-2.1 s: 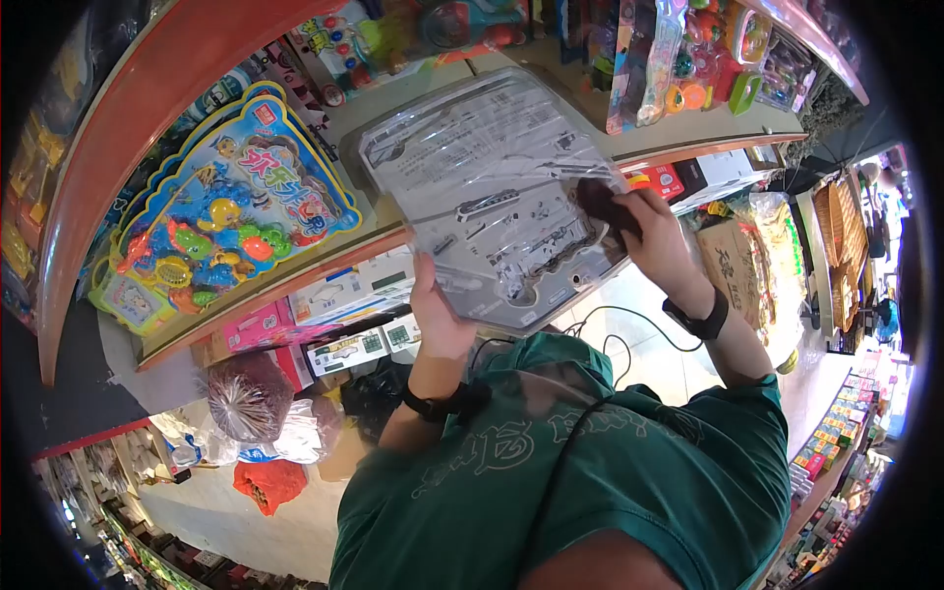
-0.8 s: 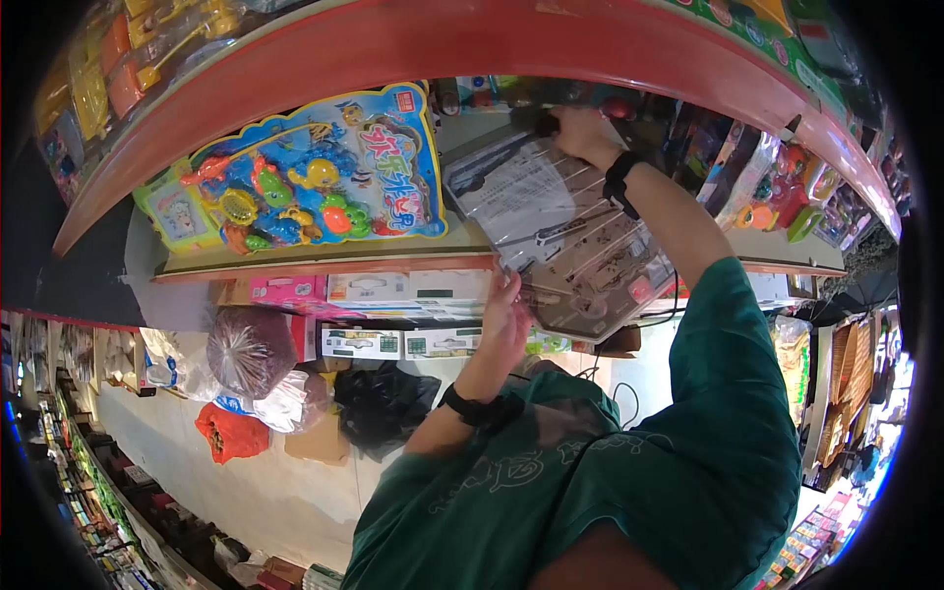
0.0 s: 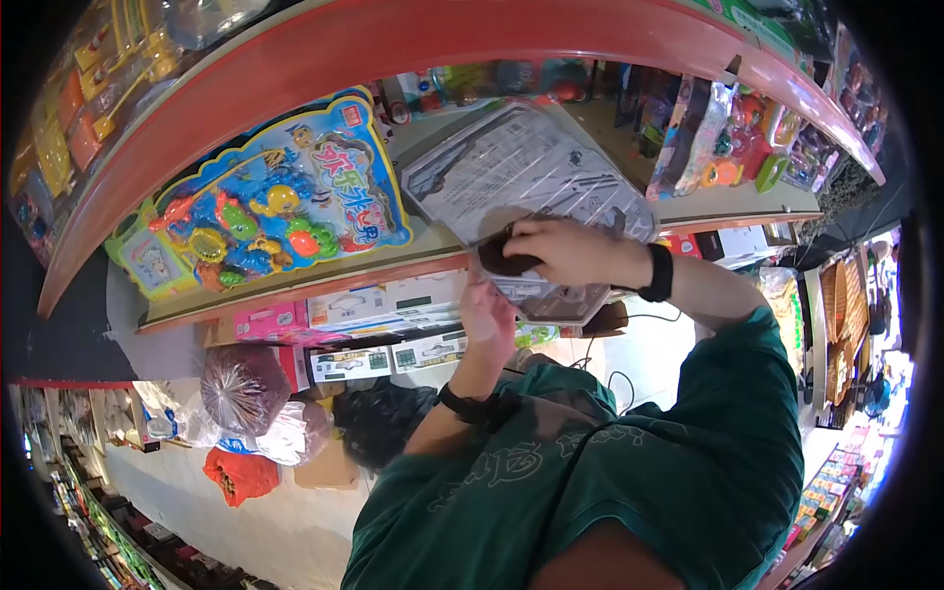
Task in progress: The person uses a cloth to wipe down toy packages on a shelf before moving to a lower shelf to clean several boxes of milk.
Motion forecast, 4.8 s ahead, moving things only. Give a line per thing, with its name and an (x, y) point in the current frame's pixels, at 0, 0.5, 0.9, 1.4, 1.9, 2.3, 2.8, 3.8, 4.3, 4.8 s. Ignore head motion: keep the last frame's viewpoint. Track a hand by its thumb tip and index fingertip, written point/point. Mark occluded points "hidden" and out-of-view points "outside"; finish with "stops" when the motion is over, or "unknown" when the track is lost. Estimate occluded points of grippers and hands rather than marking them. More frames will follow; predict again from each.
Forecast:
dark brown cloth: (504, 254) (574, 295) (640, 212) (658, 211) (620, 277) (681, 238) (631, 304) (589, 234) (584, 242) (483, 278)
toy vehicle blister pack: (524, 199) (534, 205) (536, 210) (537, 201) (564, 195) (624, 177) (559, 222) (519, 228) (511, 229) (517, 219)
left hand: (488, 281)/(486, 246) (507, 260)/(495, 237) (510, 261)/(497, 238) (496, 232)/(482, 214) (506, 159)/(506, 156) (528, 143)/(543, 128) (500, 274)/(507, 274) (452, 256)/(476, 244) (460, 250)/(480, 239) (442, 252)/(472, 244)
right hand: (543, 263)/(507, 252) (610, 312)/(581, 298) (657, 226)/(647, 204) (666, 222)/(667, 198) (627, 308)/(639, 260) (659, 255)/(681, 234) (659, 241)/(641, 237) (592, 217)/(597, 208) (578, 221)/(576, 209) (482, 302)/(466, 285)

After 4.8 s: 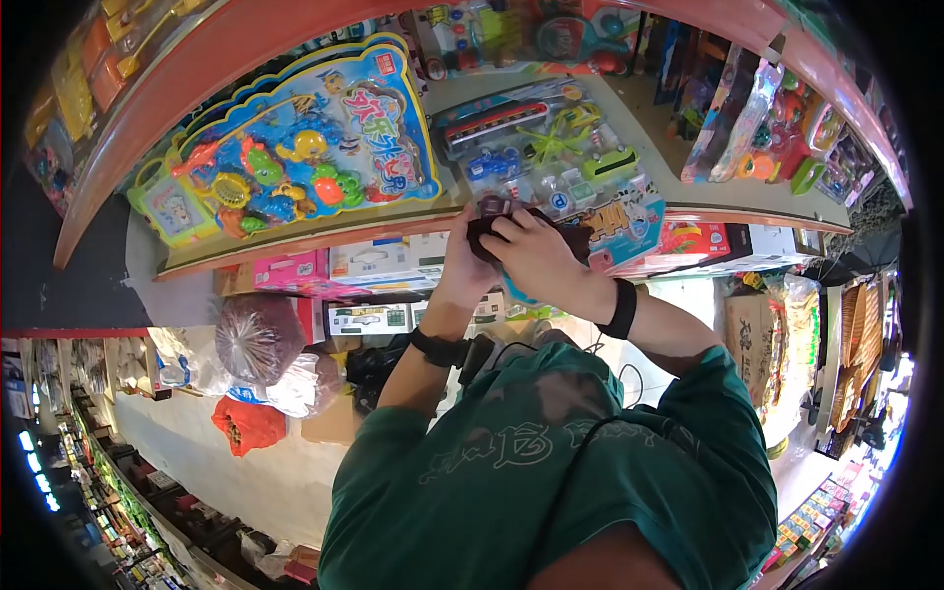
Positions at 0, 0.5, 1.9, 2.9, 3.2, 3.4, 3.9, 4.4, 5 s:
dark brown cloth: (509, 236) (529, 263) (638, 234) (522, 233) (529, 252) (515, 206) (521, 218) (686, 246) (707, 252)
toy vehicle blister pack: (549, 180) (547, 174) (556, 181) (560, 169) (557, 162) (556, 165) (558, 165) (576, 175) (614, 185)
left hand: (469, 205)/(501, 200) (488, 199)/(517, 201) (499, 196)/(529, 194) (496, 199)/(523, 201) (501, 201)/(527, 199) (500, 200)/(521, 194) (504, 205)/(523, 199) (548, 213)/(562, 205) (563, 253)/(581, 242)
right hand: (506, 261)/(491, 242) (535, 306)/(517, 277) (656, 251)/(644, 229) (531, 262)/(518, 238) (533, 247)/(528, 230) (516, 178)/(507, 157) (520, 188)/(522, 175) (708, 225)/(702, 227) (710, 242)/(707, 223)

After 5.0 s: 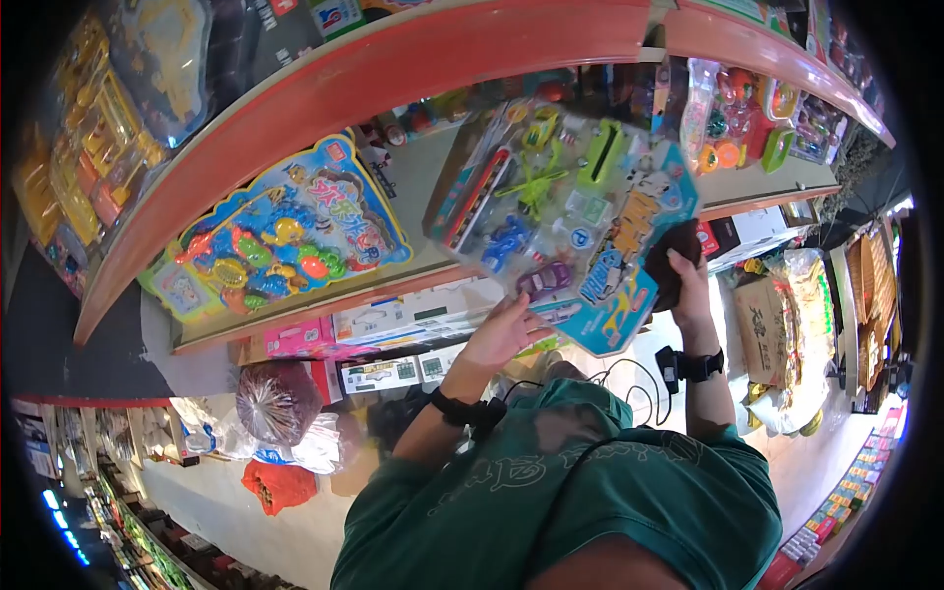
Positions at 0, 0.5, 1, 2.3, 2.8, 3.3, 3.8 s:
dark brown cloth: (671, 263) (717, 216) (645, 124) (580, 118) (579, 109) (483, 201) (394, 245)
toy vehicle blister pack: (568, 218) (593, 177) (524, 127) (501, 129) (482, 114) stops
left hand: (525, 294)/(545, 279) (471, 229)/(436, 198) (450, 157)/(392, 139) (437, 89)/(404, 85) (458, 130)/(444, 114) (237, 290)/(227, 287) (206, 294)/(208, 290)
right hand: (672, 253)/(667, 233) (713, 214)/(709, 182) (634, 108)/(647, 93) (579, 69)/(592, 59) (576, 64)/(584, 50) (470, 180)/(473, 172) (373, 236)/(380, 195)

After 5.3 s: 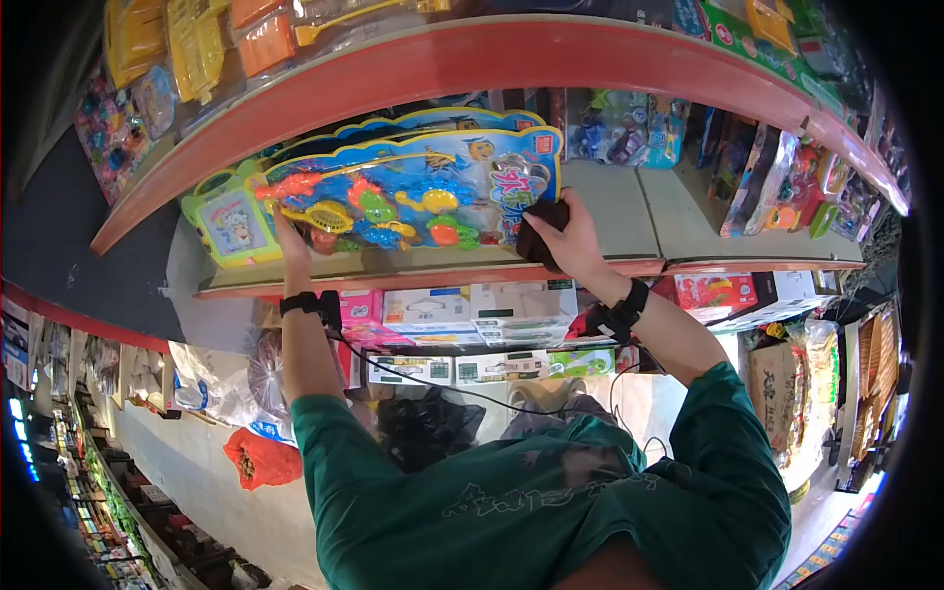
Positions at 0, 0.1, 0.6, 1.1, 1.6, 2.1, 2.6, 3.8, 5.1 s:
dark brown cloth: (541, 232) (550, 232) (580, 226) (729, 222) (745, 216) (706, 191) (703, 174) (686, 219) (595, 290)
blue and yellow fishing toy packs: (410, 192) (418, 189) (447, 181) (612, 164) (652, 161) (617, 151) (611, 146) (619, 141) (609, 162)
left hand: (272, 205)/(288, 195) (276, 201)/(294, 189) (287, 200)/(304, 188) (468, 135)/(466, 132) (531, 112)/(536, 118) (500, 116)/(498, 115) (512, 103)/(509, 115) (568, 170)/(541, 127) (403, 396)/(387, 382)
right hand: (529, 218)/(548, 202) (538, 216)/(556, 199) (574, 207)/(590, 192) (739, 188)/(745, 180) (759, 182)/(761, 181) (714, 164)/(728, 165) (711, 145)/(719, 149) (688, 214)/(695, 199) (590, 292)/(603, 281)

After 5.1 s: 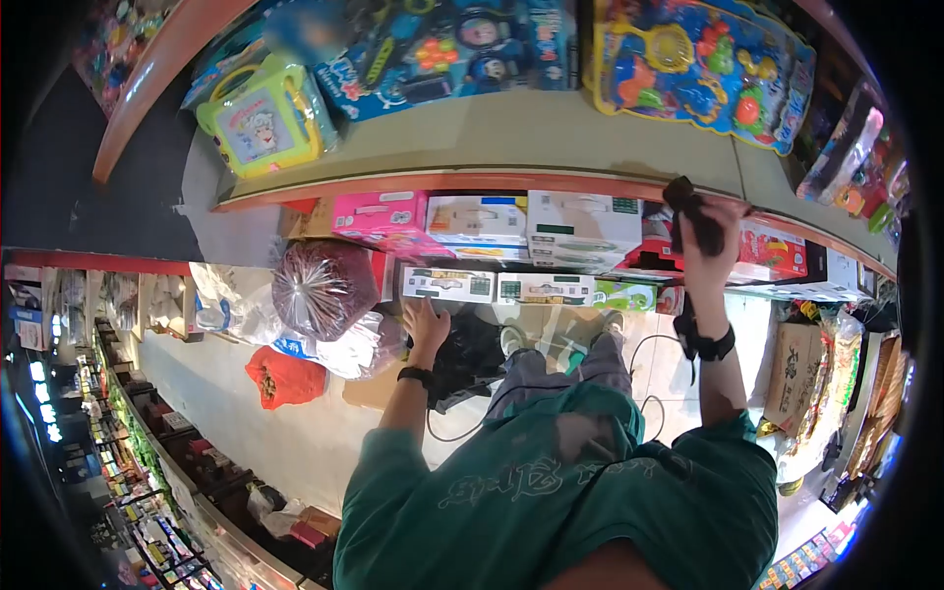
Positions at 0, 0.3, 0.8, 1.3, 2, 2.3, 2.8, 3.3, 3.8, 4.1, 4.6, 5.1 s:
dark brown cloth: (693, 218) (557, 259) (565, 259) (594, 216) (534, 218) (499, 222) hidden hidden hidden hidden hidden hidden
white milk box with blue and orange print: (476, 224) (476, 224) (476, 224) (476, 224) (504, 237) (489, 242) hidden hidden hidden hidden hidden hidden
left hand: (444, 314)/(426, 297) (428, 299)/(412, 280) (441, 279)/(424, 253) (489, 246)/(467, 213) (447, 244)/(437, 212) (444, 250)/(433, 221) (433, 249)/(434, 233) (431, 245)/(434, 228) (431, 247)/(434, 229) (433, 246)/(434, 228) (479, 228)/(479, 222) (481, 272)/(480, 260)
right hand: (686, 220)/(704, 210) (564, 250)/(578, 235) (566, 247)/(577, 236) (589, 204)/(598, 191) (527, 207)/(536, 200) (496, 220)/(507, 206) (427, 229)/(434, 217) (483, 217)/(491, 212) (459, 224)/(460, 216) (495, 222)/(499, 219) (490, 234)/(493, 232) (500, 262)/(505, 263)

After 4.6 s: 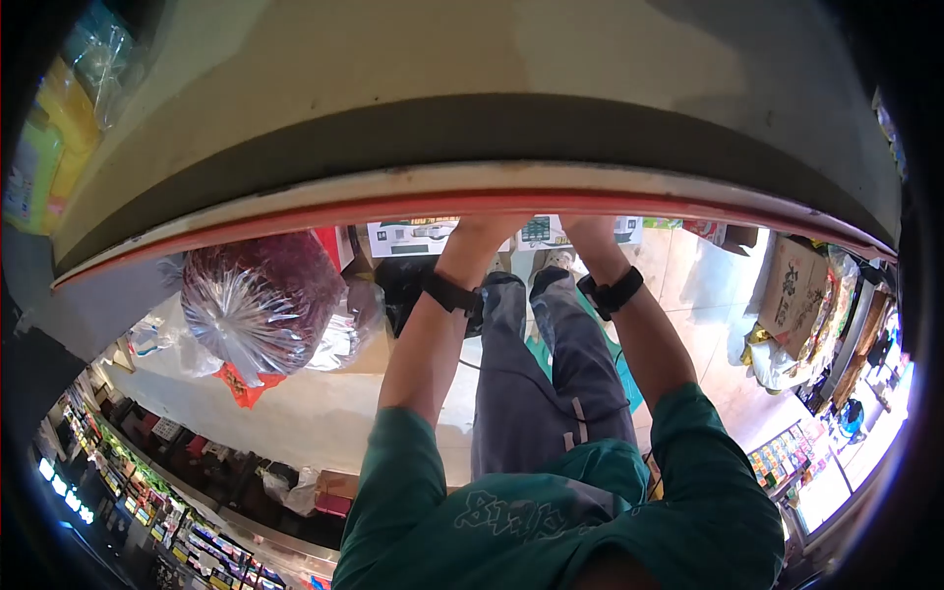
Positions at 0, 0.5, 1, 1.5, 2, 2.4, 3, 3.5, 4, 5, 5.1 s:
dark brown cloth: hidden hidden hidden hidden hidden (574, 219) (471, 214) hidden hidden (542, 165) (549, 165)
white milk box with blue and orange print: hidden hidden (477, 281) (496, 266) (516, 251) (520, 248) (517, 252) (517, 242) (516, 241) (492, 177) (496, 169)
left hand: (542, 178)/(539, 167) (541, 254)/(539, 235) (525, 282)/(527, 278) (527, 283)/(527, 276) (527, 283)/(528, 284) (529, 277)/(531, 277) (526, 279)/(527, 283) (527, 259)/(526, 265) (530, 248)/(533, 253) (531, 200)/(527, 203) (535, 195)/(525, 195)
right hand: (556, 185)/(561, 180) (578, 239)/(582, 234) (500, 216)/(506, 204) (456, 176)/(460, 161) (472, 197)/(470, 177) (570, 222)/(567, 194) (475, 212)/(466, 191) (505, 183)/(499, 168) (549, 189)/(541, 171) (546, 193)/(542, 159) (552, 190)/(552, 156)

